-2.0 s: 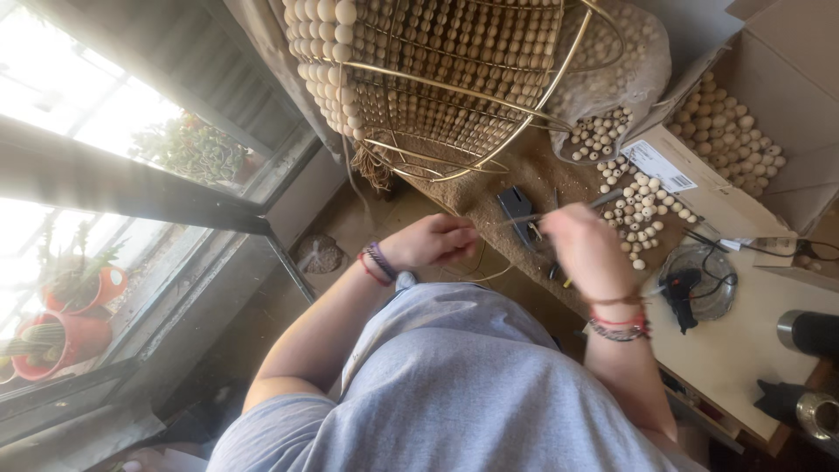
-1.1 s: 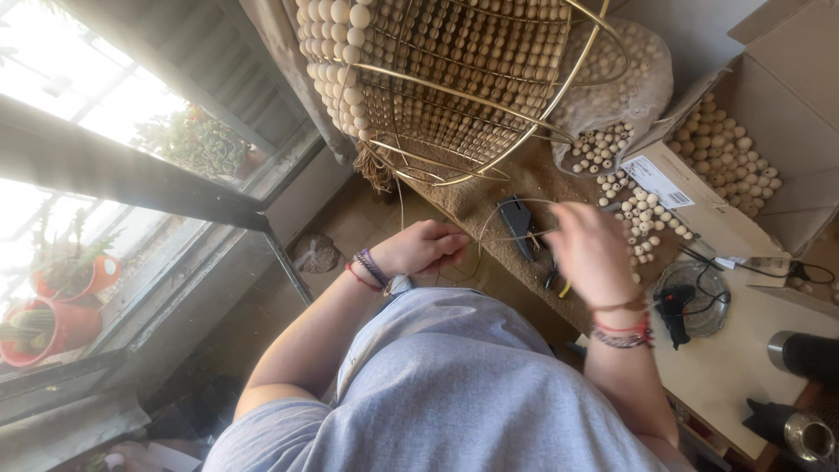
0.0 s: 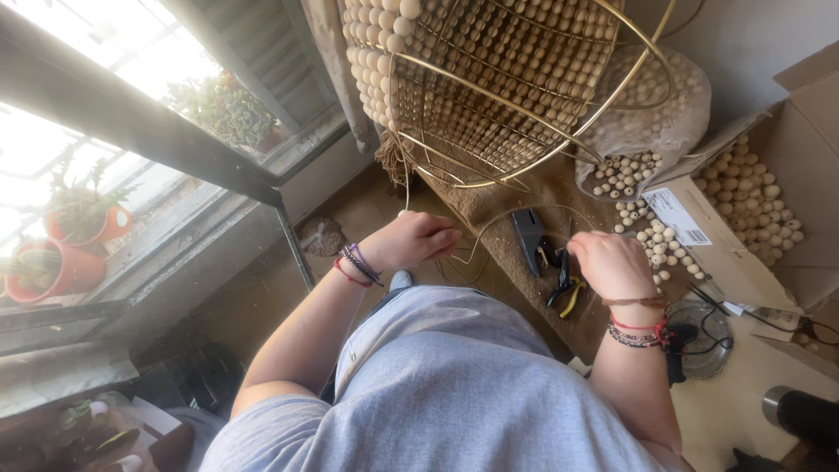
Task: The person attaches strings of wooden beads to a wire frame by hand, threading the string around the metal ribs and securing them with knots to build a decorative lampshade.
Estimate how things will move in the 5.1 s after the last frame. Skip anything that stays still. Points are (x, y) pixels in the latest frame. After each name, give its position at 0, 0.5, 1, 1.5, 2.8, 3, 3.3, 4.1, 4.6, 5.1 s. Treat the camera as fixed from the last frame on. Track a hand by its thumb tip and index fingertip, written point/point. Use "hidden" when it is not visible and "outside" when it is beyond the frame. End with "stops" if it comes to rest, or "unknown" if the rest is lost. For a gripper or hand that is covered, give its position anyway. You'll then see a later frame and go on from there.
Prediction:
gold wire lampshade frame with wooden beads: (498, 79) (498, 79) (498, 79) (483, 52) (455, 46) (454, 50) (446, 47) (437, 42) (450, 24) outside
thin twine threaded with beads: (485, 228) (482, 231) (472, 232) (460, 221) (410, 174) (407, 177) (406, 175) (405, 178) (426, 171) (423, 169)
left hand: (460, 235)/(446, 253) (446, 243)/(437, 236) (396, 182)/(406, 176) (389, 148)/(384, 144) (400, 149)/(406, 144) (403, 149)/(415, 146) (403, 149)/(421, 150) (405, 154)/(412, 163) (435, 136)/(434, 147) (429, 164)/(440, 161)
right hand: (571, 246)/(574, 250) (543, 257)/(550, 275) (540, 264)/(547, 283) (523, 245)/(522, 257) outside/(542, 7) outside/(543, 6) outside (405, 83)/(423, 94) outside/(420, 20) (405, 40)/(404, 52)

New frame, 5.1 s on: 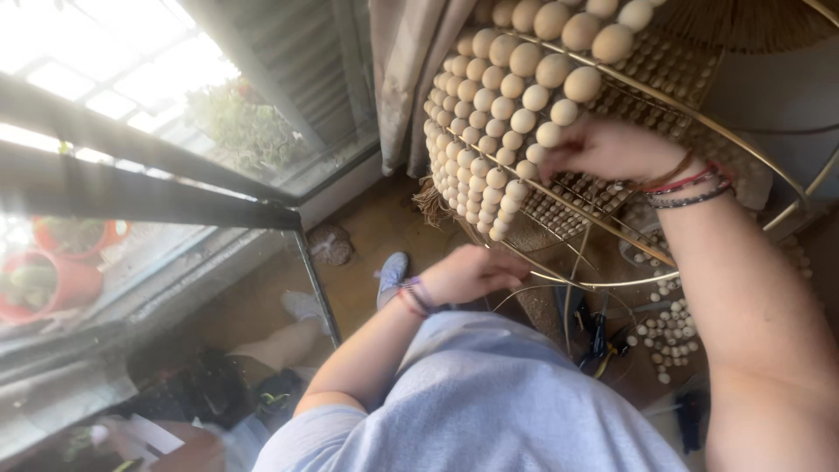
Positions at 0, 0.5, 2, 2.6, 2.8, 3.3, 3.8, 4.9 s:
gold wire lampshade frame with wooden beads: (610, 131) (648, 111) (609, 123) (606, 131) (607, 132) (616, 124) (617, 124) (623, 118)
thin twine threaded with beads: (514, 282) (522, 171) (503, 210) (531, 208) (520, 205) (479, 234) (493, 240) (472, 251)
left hand: (524, 281)/(531, 273) (519, 155)/(524, 144) (500, 236)/(509, 244) (518, 252)/(535, 245) (529, 243)/(536, 240) (435, 220)/(458, 227) (467, 223)/(478, 254) (425, 233)/(410, 246)
right hand: (527, 162)/(519, 168) (550, 111)/(541, 118) (530, 191)/(520, 178) (547, 190)/(528, 189) (535, 188)/(530, 186) (549, 170)/(545, 167) (541, 168)/(539, 163) (533, 173)/(535, 175)

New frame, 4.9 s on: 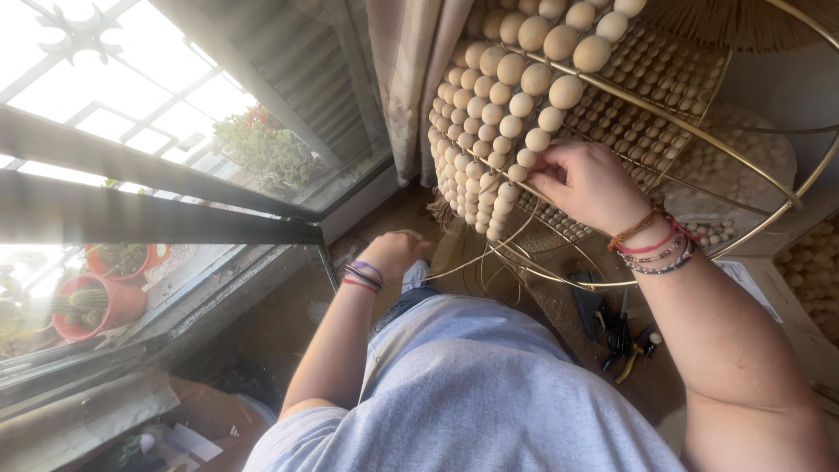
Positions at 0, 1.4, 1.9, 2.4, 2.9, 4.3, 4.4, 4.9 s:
thin twine threaded with beads: (478, 257) (502, 242) (497, 284) (493, 282) (503, 269) (516, 238) (512, 253) (520, 242)
left hand: (433, 243)/(420, 256) (498, 280)/(489, 278) (512, 210)/(520, 242) (515, 206)/(525, 237) (508, 216)/(526, 244) (517, 253)/(511, 249) (485, 330)/(474, 337) (506, 316)/(504, 313)

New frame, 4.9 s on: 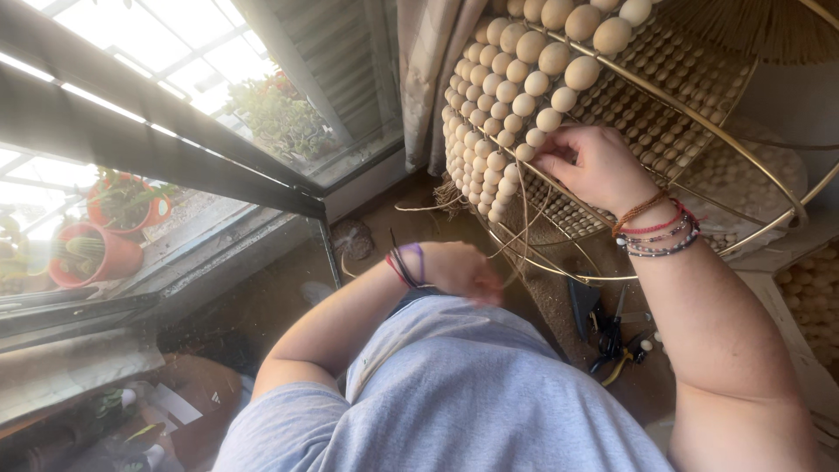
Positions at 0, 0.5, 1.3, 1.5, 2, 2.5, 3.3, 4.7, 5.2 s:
gold wire lampshade frame with wooden beads: (625, 111) (625, 112) (623, 111) (626, 109) (627, 111) (626, 111) (627, 109) (621, 104) (615, 88)
thin twine threaded with beads: (523, 229) (505, 236) (514, 227) (512, 246) (526, 226) (531, 226) (532, 224) (490, 235) (487, 213)
left hand: (500, 302)/(499, 300) (524, 259)/(529, 272) (533, 283)/(540, 279) (527, 248)/(540, 264) (538, 236)/(541, 267) (493, 294)/(506, 308) (496, 296)/(504, 315) (510, 168)/(495, 157) (500, 163)/(491, 150)

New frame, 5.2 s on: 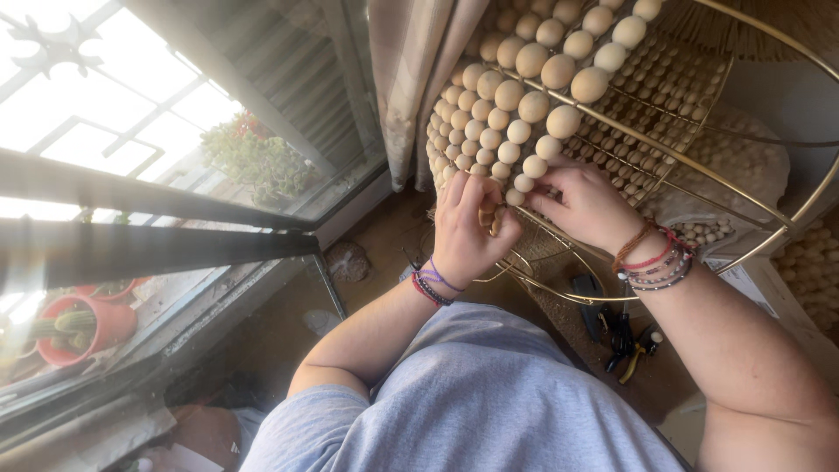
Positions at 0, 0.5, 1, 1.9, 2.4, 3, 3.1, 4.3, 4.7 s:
gold wire lampshade frame with wooden beads: (613, 131) (648, 115) (648, 101) (682, 89) (680, 122) (697, 111) (701, 106) (649, 217) (656, 227)
thin twine threaded with beads: (498, 262) (476, 264) (496, 244) (584, 60) (572, 111) (538, 183) (538, 195) (516, 317) (520, 321)
left hand: (506, 214)/(497, 204) (587, 65)/(607, 44) (580, 61)/(580, 64) (580, 64)/(572, 75) (563, 119)/(561, 127) (531, 179)/(529, 181) (531, 196)/(529, 197) (513, 328)/(511, 323) (519, 329)/(514, 322)
right hand: (522, 195)/(521, 192) (630, 69)/(620, 83) (606, 61)/(632, 83) (729, 274)/(713, 253) (828, 101)/(762, 143) (760, 200)/(722, 218) (731, 239)/(708, 245) (641, 359)/(662, 344) (588, 375)/(582, 369)

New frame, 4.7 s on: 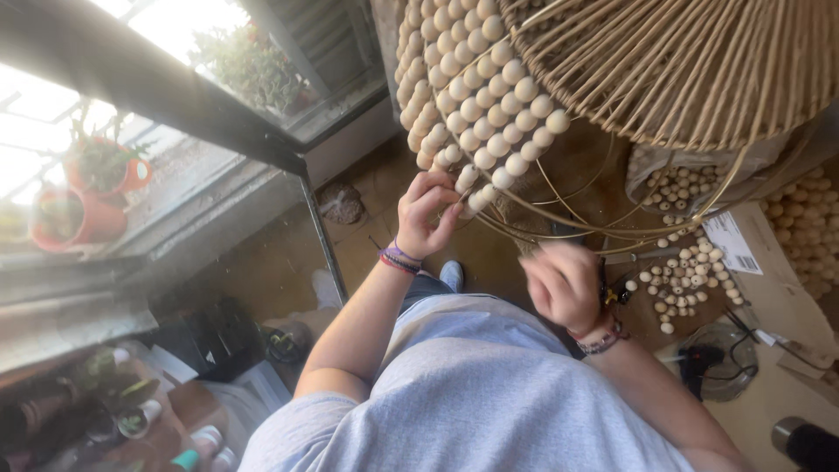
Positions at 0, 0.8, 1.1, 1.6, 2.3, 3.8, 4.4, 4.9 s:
gold wire lampshade frame with wooden beads: (610, 92) (592, 94) (584, 89) (572, 91) (564, 96) (572, 96) (583, 88) (558, 102)
thin twine threaded with beads: (461, 199) (457, 215) (468, 222) (439, 215) (432, 228) (447, 219) (437, 234) (433, 242)
left hand: (458, 205)/(458, 203) (444, 241)/(450, 240) (471, 263)/(474, 265) (482, 234)/(486, 224) (409, 228)/(422, 265) (449, 241)/(448, 248) (399, 269)/(395, 261) (422, 280)/(407, 241)
right hand: (529, 268)/(523, 261) (469, 203)/(488, 226) (475, 203)/(488, 223) (474, 193)/(475, 200) (460, 192)/(469, 177) (464, 191)/(479, 188) (474, 194)/(493, 192) (447, 198)/(469, 190)

